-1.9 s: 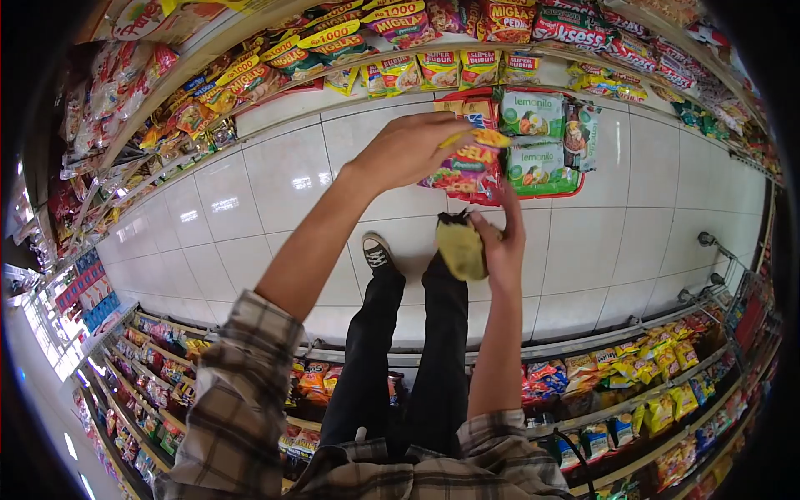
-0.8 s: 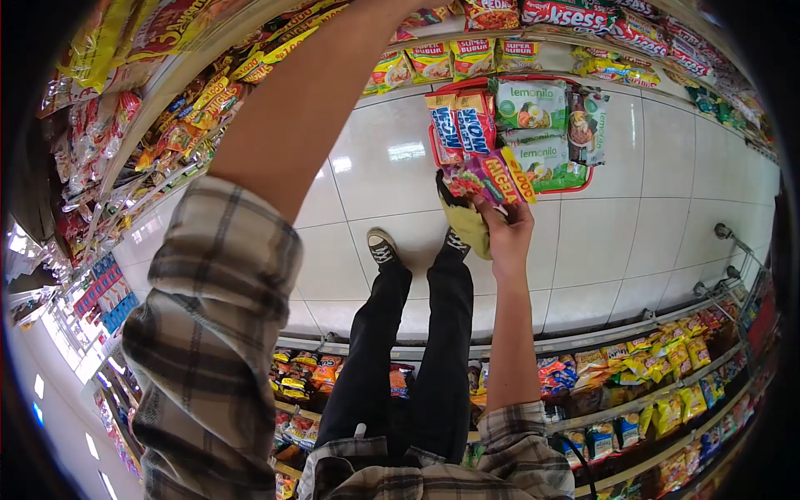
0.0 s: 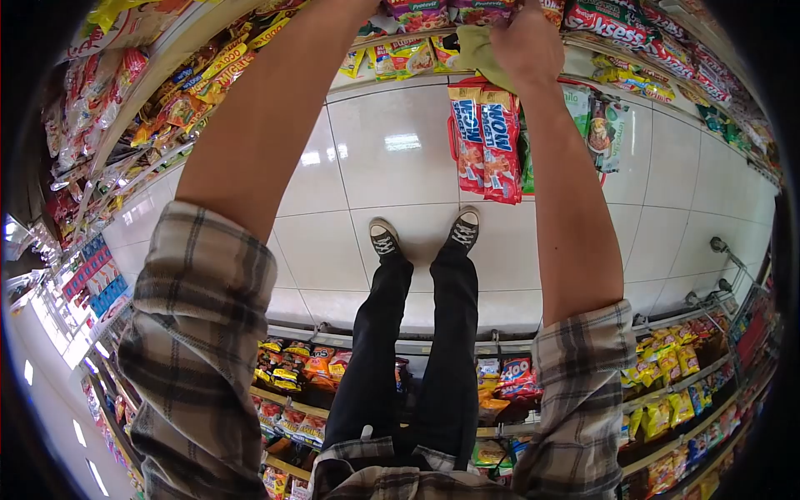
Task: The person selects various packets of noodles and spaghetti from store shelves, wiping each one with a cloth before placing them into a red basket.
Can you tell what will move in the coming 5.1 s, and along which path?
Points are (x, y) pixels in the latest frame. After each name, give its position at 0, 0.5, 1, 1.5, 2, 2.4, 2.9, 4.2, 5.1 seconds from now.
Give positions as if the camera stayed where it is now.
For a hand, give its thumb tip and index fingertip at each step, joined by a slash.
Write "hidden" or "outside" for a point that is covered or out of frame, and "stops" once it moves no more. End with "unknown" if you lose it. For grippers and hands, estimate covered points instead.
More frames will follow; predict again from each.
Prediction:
yellow-green cleaning cloth: (482, 260) (476, 275) (556, 197) (559, 255) (561, 278) (566, 302) outside outside hidden
purple Migelas noodle packet: (509, 75) (490, 16) hidden hidden hidden hidden hidden hidden hidden
green Lemonilo noodle packet: (563, 166) (563, 166) (572, 167) (570, 216) (574, 238) (574, 267) outside hidden hidden
green Lemonilo noodle packet: hidden hidden (589, 158) (589, 158) (584, 165) (638, 229) outside hidden hidden

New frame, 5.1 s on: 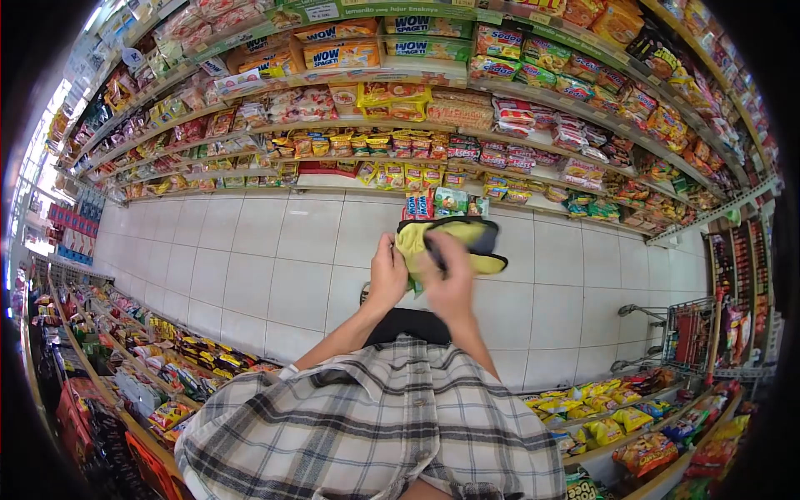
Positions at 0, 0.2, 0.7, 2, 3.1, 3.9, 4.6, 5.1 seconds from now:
yellow-green cleaning cloth: (450, 244) (437, 250) (430, 235) (378, 199) (420, 156) (314, 154) (297, 109) (374, 17)
green Lemonilo noodle packet: hidden hidden hidden (408, 163) (397, 208) (302, 150) (296, 36) outside
green Lemonilo noodle packet: (414, 278) (410, 281) (412, 262) (354, 258) (314, 262) (282, 182) (281, 57) outside
left hand: (398, 242)/(402, 244) (396, 252)/(401, 252) (401, 241)/(409, 240) (342, 219)/(369, 198) (339, 217)/(358, 215) (289, 144)/(291, 144) (263, 32)/(263, 31) outside
right hand: (425, 254)/(435, 238) (410, 267)/(415, 241) (419, 254)/(426, 231) (383, 215)/(382, 193) (419, 159)/(417, 150) (316, 133)/(309, 132) (287, 105)/(329, 62) outside

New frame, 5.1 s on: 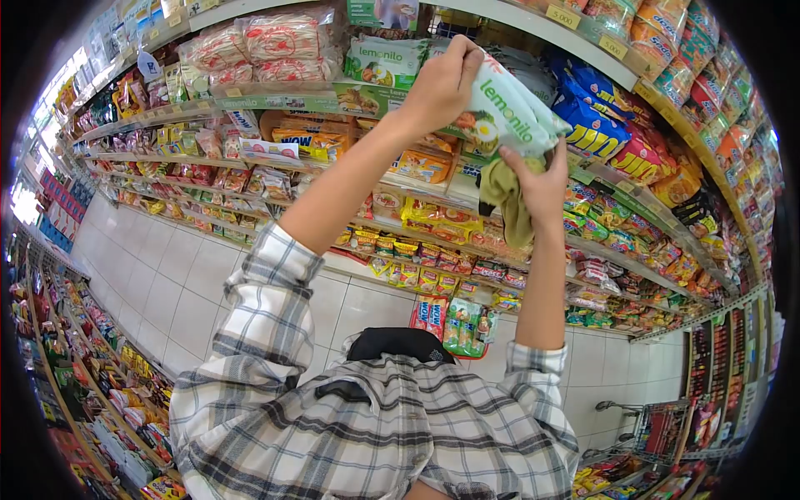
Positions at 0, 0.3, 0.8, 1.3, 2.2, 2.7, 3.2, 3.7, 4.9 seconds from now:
yellow-green cleaning cloth: (509, 194) (520, 146) (489, 122) (541, 252) (483, 360) (489, 342) (487, 339) (510, 356) (467, 399)
green Lemonilo noodle packet: (515, 102) (507, 62) (467, 65) (481, 78) hidden hidden hidden hidden hidden
green Lemonilo noodle packet: (501, 115) (499, 72) (460, 77) (472, 86) hidden hidden hidden hidden hidden
black and white Lemonilo noodle packet: (488, 325) (488, 325) (488, 325) (488, 325) (488, 325) (486, 320) (489, 317) (510, 335) (440, 366)
black and white Lemonilo noodle packet: hidden hidden hidden hidden hidden (482, 315) (487, 311) (512, 328) hidden
left hand: (483, 60)/(474, 56) (484, 83)/(469, 19) (445, 88)/(445, 47) (457, 78)/(464, 50) (463, 308)/(466, 292) (469, 318)/(468, 302) (481, 321)/(491, 304) (517, 333)/(518, 321) (433, 353)/(431, 354)
right hand: (506, 149)/(536, 125) (513, 97)/(537, 82) (479, 91)/(504, 79) (560, 216)/(566, 218) (486, 349)/(498, 350) (487, 327)/(491, 327) (488, 328)/(498, 321) (509, 346)/(515, 338) (478, 397)/(496, 386)

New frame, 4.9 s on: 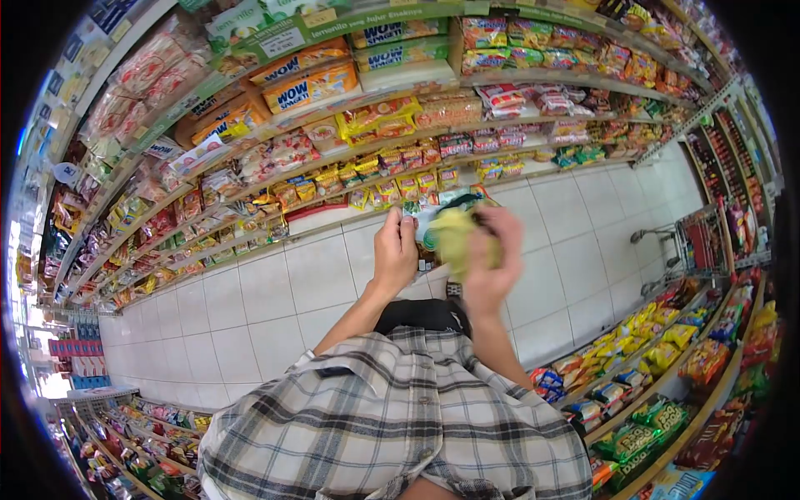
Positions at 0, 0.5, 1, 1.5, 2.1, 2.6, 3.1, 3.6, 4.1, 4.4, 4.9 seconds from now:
yellow-green cleaning cloth: (460, 240) (419, 202) (407, 170) (342, 197) (294, 270) (386, 166) (373, 218) (341, 221) (341, 212) (450, 213) (399, 113)
black and white Lemonilo noodle packet: (428, 231) (385, 210) (365, 205) (322, 264) (269, 240) (269, 231) (275, 241) (269, 223) (283, 185) (248, 145) (329, 86)
black and white Lemonilo noodle packet: hidden hidden hidden hidden (338, 187) (339, 189) (347, 187) (379, 223) (360, 233) (345, 150) (349, 65)
left hand: (411, 220)/(411, 224) (373, 207)/(380, 210) (302, 194)/(313, 194) (338, 206)/(340, 200) (323, 198)/(328, 187) (308, 189)/(318, 172) (327, 217)/(325, 190) (317, 197)/(319, 186) (329, 182)/(333, 173) (297, 142)/(291, 131) (282, 47)/(284, 42)
right hand: (470, 232)/(484, 211) (404, 205)/(411, 182) (418, 167)/(396, 166) (337, 171)/(339, 161) (294, 263)/(279, 252) (405, 145)/(404, 117) (366, 154)/(354, 153) (386, 190)/(348, 185) (348, 206)/(334, 212) (440, 190)/(427, 182) (367, 86)/(358, 75)

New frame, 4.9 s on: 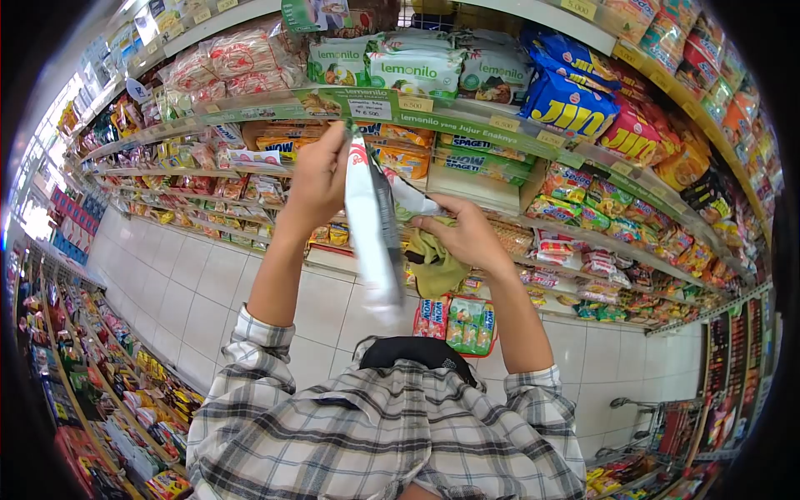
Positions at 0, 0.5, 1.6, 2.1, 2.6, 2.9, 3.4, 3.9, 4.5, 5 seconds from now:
yellow-green cleaning cloth: (435, 264) (521, 200) (525, 138) (464, 142) (468, 152) (438, 200) (505, 193) (525, 151) (503, 168) (532, 276)
black and white Lemonilo noodle packet: (372, 231) (307, 187) (277, 217) (286, 202) (304, 128) (357, 99) (456, 91) (491, 62) (487, 72) hidden
black and white Lemonilo noodle packet: (410, 197) (489, 93) (482, 81) (471, 73) (487, 79) (487, 79) (487, 79) hidden hidden hidden
left hand: (351, 151)/(357, 143) (268, 158)/(269, 170) (251, 194)/(250, 205) (256, 181)/(258, 193) (256, 128)/(267, 124) (322, 85)/(334, 85) (394, 105)/(385, 74) (473, 82)/(488, 57) (468, 87)/(491, 63) (507, 112)/(515, 87)
right hand: (419, 222)/(418, 201) (518, 136)/(517, 126) (519, 71)/(523, 62) (466, 81)/(472, 59) (440, 113)/(454, 77) (426, 137)/(447, 118) (515, 140)/(525, 131) (529, 97)/(549, 91) (505, 110)/(518, 108) (577, 274)/(569, 270)

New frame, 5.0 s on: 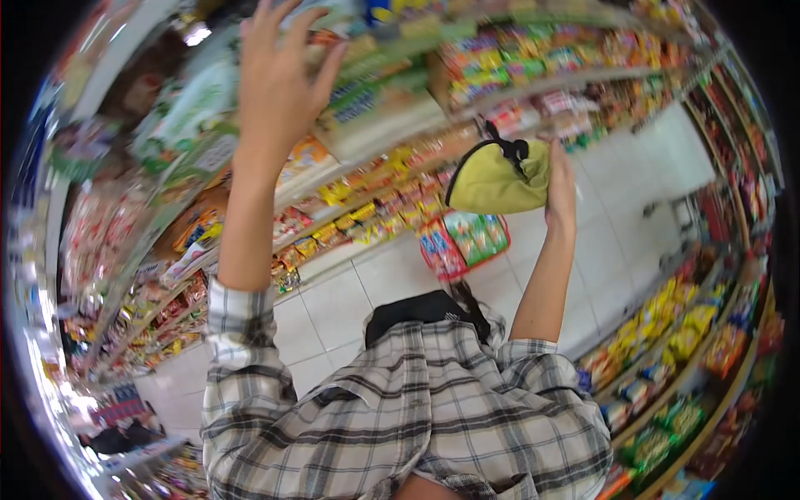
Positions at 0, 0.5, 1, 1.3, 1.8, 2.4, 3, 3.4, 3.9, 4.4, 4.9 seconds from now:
yellow-green cleaning cloth: (502, 176) (462, 298) (469, 280) (474, 282) (513, 279) (443, 335) (443, 355) (451, 353) (445, 362) (505, 330) (359, 346)
pair of green Lemonilo noodle packets: (465, 226) (465, 226) (469, 214) (483, 214) (501, 251) (437, 296) (427, 327) (433, 334) (431, 331) (372, 335) (332, 351)
left hand: (339, 43)/(323, 10) (474, 232)/(467, 217) (469, 223)/(462, 203) (485, 225)/(475, 207) (514, 251)/(508, 227) (399, 315)/(387, 304) (388, 338)/(383, 335) (364, 332)/(364, 322) (359, 323)/(381, 309) (327, 321)/(347, 317) (334, 340)/(351, 335)
right hand: (549, 147)/(536, 144) (473, 292)/(468, 298) (475, 277)/(472, 281) (478, 277)/(476, 282) (511, 257)/(509, 251) (471, 292)/(447, 284) (470, 313)/(448, 298) (461, 332)/(465, 299) (454, 338)/(460, 305) (509, 312)/(512, 300) (352, 358)/(355, 335)

